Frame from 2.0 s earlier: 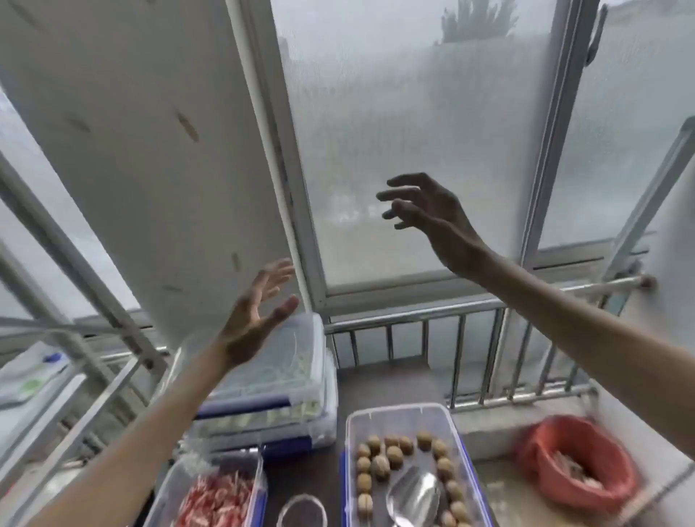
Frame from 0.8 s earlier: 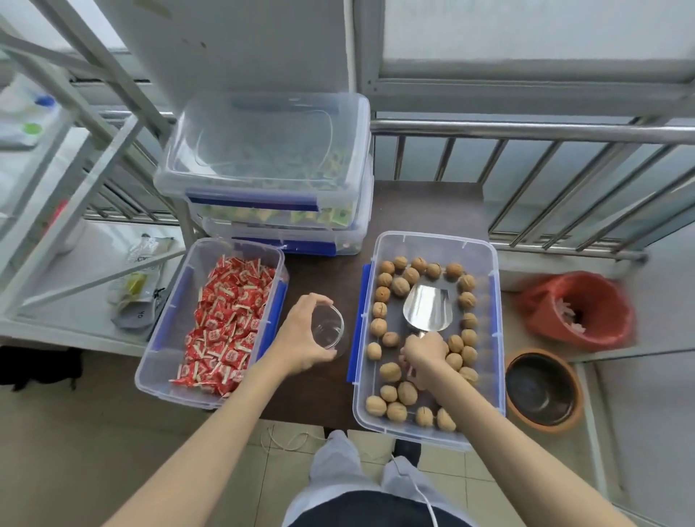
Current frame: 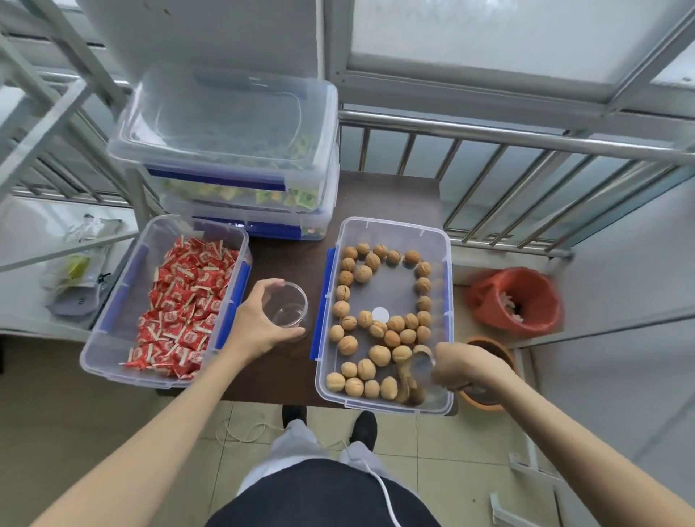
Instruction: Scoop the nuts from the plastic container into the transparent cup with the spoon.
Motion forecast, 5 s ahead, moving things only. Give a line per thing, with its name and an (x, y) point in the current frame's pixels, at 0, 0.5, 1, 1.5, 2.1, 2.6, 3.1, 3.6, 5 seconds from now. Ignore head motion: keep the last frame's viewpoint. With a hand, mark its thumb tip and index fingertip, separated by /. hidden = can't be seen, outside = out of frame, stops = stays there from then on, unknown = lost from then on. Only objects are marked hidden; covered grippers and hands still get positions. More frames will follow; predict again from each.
transparent plastic cup: (286, 305) (283, 305) (284, 304) (318, 276) (306, 273) (307, 280) (314, 283) (315, 282) (303, 282)
metal scoop: (416, 372) (361, 317) (376, 305) (389, 301) (377, 287) (425, 322) (408, 343) (395, 296) (346, 287)
scoopful of walnuts: (386, 364) (350, 305) (369, 297) (389, 299) (375, 293) (306, 286) (311, 288) stops
left hand: (305, 331)/(286, 285) (303, 327)/(284, 285) (304, 328)/(284, 285) (333, 302)/(317, 256) (345, 304)/(354, 262) (338, 305)/(328, 257) (334, 305)/(313, 260) (334, 304)/(309, 261) (335, 304)/(320, 260)
right hand: (439, 372)/(443, 381) (375, 336)/(375, 353) (386, 331)/(377, 347) (407, 331)/(401, 352) (409, 283)/(418, 300) (449, 335)/(451, 357) (422, 358)/(418, 376) (396, 319)/(391, 328) (375, 288)/(383, 301)

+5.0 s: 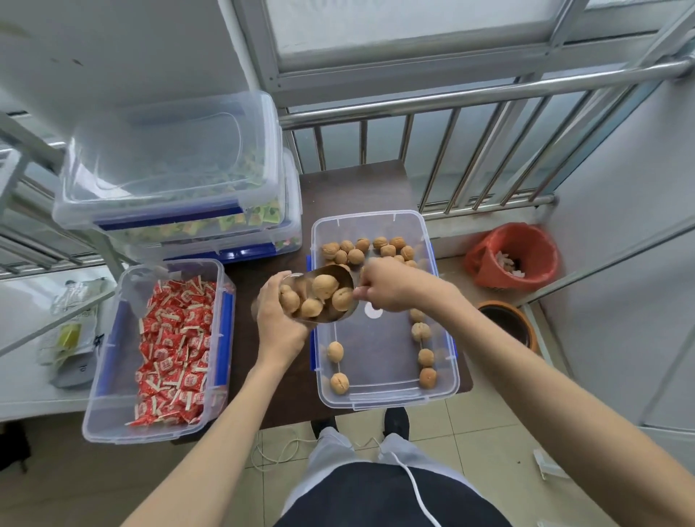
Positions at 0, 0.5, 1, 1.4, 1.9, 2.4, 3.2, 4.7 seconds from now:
metal scoop: (324, 294) (311, 289) (390, 376) (360, 339) (348, 276) (366, 289) (312, 290) (387, 284)
left hand: (321, 313)/(294, 274) (321, 314)/(287, 275) (319, 314)/(284, 278) (320, 315)/(282, 279) (319, 313)/(281, 280) (319, 313)/(282, 279) (321, 313)/(285, 281) (319, 314)/(280, 279)
right hand: (353, 288)/(365, 299) (333, 280)/(346, 283) (409, 370)/(420, 375) (381, 354)/(384, 369) (356, 294)/(349, 309) (381, 314)/(373, 334) (339, 270)/(353, 277) (400, 305)/(393, 319)

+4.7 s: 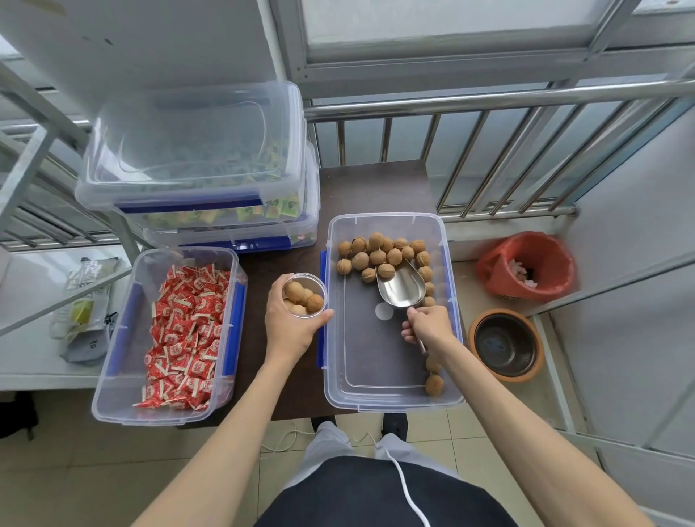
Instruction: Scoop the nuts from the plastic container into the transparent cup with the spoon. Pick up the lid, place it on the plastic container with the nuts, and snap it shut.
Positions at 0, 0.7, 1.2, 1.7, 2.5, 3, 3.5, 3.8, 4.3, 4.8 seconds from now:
transparent plastic cup: (304, 297) (303, 296) (304, 297) (302, 297) (299, 300) (298, 301) (287, 312) stops
metal scoop: (401, 287) (395, 284) (394, 284) (341, 304) (344, 294) (332, 298) (387, 283) (372, 283) (378, 295) (378, 295)
scoopful of walnuts: (303, 298) (302, 297) (303, 298) (296, 295) (301, 296) (295, 300) (286, 310) stops
left hand: (331, 313)/(294, 275) (331, 312)/(294, 274) (331, 313)/(293, 275) (327, 311)/(300, 278) (332, 312)/(293, 278) (327, 317)/(295, 280) (317, 327)/(276, 292) (317, 327)/(277, 291) (319, 332)/(278, 291) (99, 155)/(47, 145)
right hand: (412, 309)/(404, 323) (406, 311)/(397, 315) (409, 316)/(399, 324) (379, 311)/(389, 338) (375, 282)/(375, 283) (361, 287)/(346, 266) (404, 311)/(400, 326) (379, 316)/(370, 324) (384, 315)/(389, 321) (275, 158)/(291, 154)

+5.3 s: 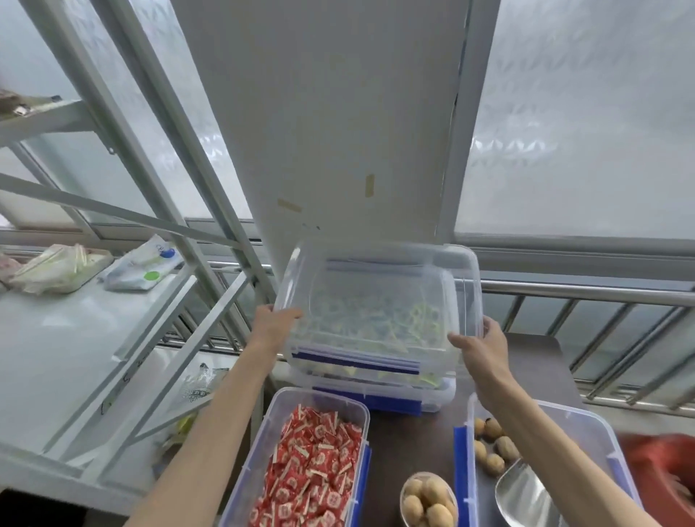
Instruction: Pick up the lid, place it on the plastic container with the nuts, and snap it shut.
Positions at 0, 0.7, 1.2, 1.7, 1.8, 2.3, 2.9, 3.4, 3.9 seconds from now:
clear plastic lid: (380, 308) (582, 490) outside outside outside outside outside stops
left hand: (304, 311)/(289, 310) outside outside outside outside outside outside outside outside
right hand: (449, 337)/(467, 319) (637, 376)/(649, 392) (563, 394)/(556, 382) (598, 470)/(620, 464) (605, 480)/(620, 465) (632, 509)/(641, 481) (637, 511)/(675, 516) (635, 514)/outside (639, 517)/outside

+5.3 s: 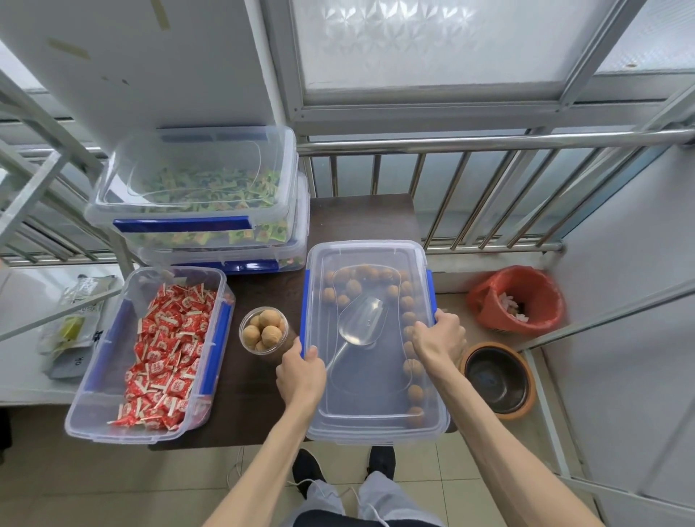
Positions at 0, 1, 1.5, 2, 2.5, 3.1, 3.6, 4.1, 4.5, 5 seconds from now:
left hand: (310, 345)/(304, 339) (347, 358)/(306, 320) (336, 363)/(314, 353) (369, 373)/(290, 342) (427, 395)/(436, 347) (446, 405)/(431, 345) (449, 404)/(426, 340) (444, 407)/(408, 305) (444, 407)/(408, 306) (303, 352)/(291, 345)
right hand: (421, 325)/(422, 327) (420, 309)/(427, 306) (402, 327)/(418, 321) (410, 327)/(425, 328) (418, 326)/(446, 332) (415, 322)/(422, 327) (416, 323)/(425, 333) (410, 304)/(423, 306) (416, 296)/(426, 301) (403, 340)/(417, 340)

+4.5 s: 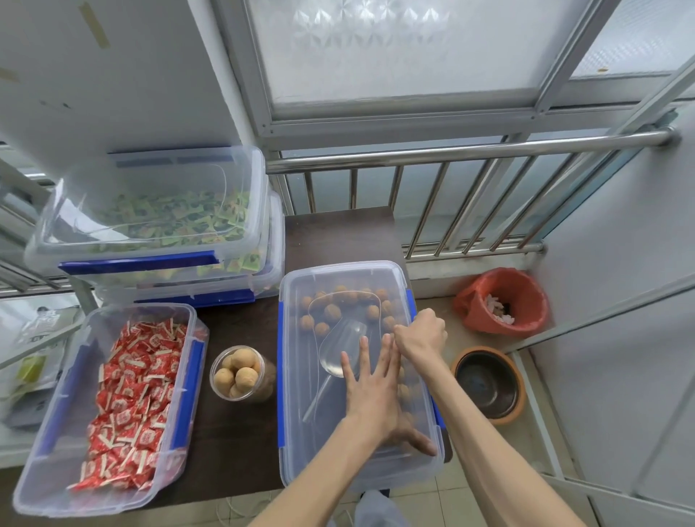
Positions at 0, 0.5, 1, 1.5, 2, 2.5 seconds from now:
clear plastic lid: (354, 369) (354, 374) (341, 381) (353, 377) stops
left hand: (436, 448)/(392, 336) (281, 397)/(268, 387) (276, 418)/(273, 411) (310, 417)/(282, 385) (308, 402)/(278, 394) (306, 401)/(283, 381)
right hand: (400, 324)/(411, 328) (389, 377)/(404, 373) (355, 380)/(378, 355) (408, 386)/(421, 368) (398, 369)/(422, 360) (409, 367)/(413, 372)

